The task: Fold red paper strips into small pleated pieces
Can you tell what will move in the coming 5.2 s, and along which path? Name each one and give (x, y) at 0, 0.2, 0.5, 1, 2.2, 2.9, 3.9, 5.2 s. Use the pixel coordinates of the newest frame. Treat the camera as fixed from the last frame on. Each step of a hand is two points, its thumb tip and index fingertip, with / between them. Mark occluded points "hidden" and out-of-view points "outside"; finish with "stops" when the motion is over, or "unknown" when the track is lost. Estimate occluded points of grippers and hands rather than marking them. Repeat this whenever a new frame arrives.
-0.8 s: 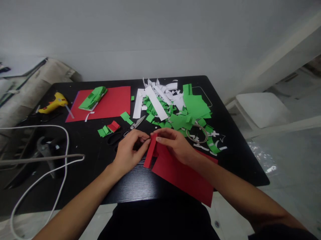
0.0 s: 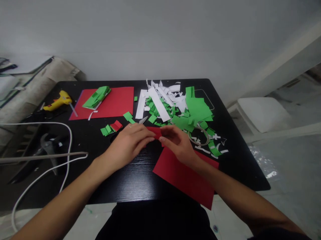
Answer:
folded red paper strip: (155, 133) (157, 132) (160, 132) (161, 130) (160, 122) (158, 129) (159, 127) (161, 124)
left hand: (152, 138)/(156, 138) (154, 134)/(156, 136) (159, 131)/(158, 135) (159, 132)/(163, 138) (155, 138)/(157, 131) (153, 137)/(158, 137) (156, 138)/(156, 136) (154, 133)/(153, 130)
right hand: (158, 139)/(160, 131) (158, 137)/(161, 131) (159, 135)/(162, 131) (160, 134)/(162, 132) (161, 135)/(161, 132) (158, 139)/(160, 137) (159, 138)/(158, 138) (165, 136)/(161, 135)

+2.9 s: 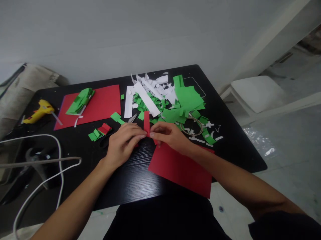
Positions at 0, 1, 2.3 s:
folded red paper strip: (146, 126) (148, 124) (149, 120)
left hand: (143, 135)/(147, 135) (146, 135)/(146, 134) (143, 131)/(142, 128)
right hand: (148, 137)/(150, 134) (149, 135)/(148, 135) (155, 133)/(150, 132)

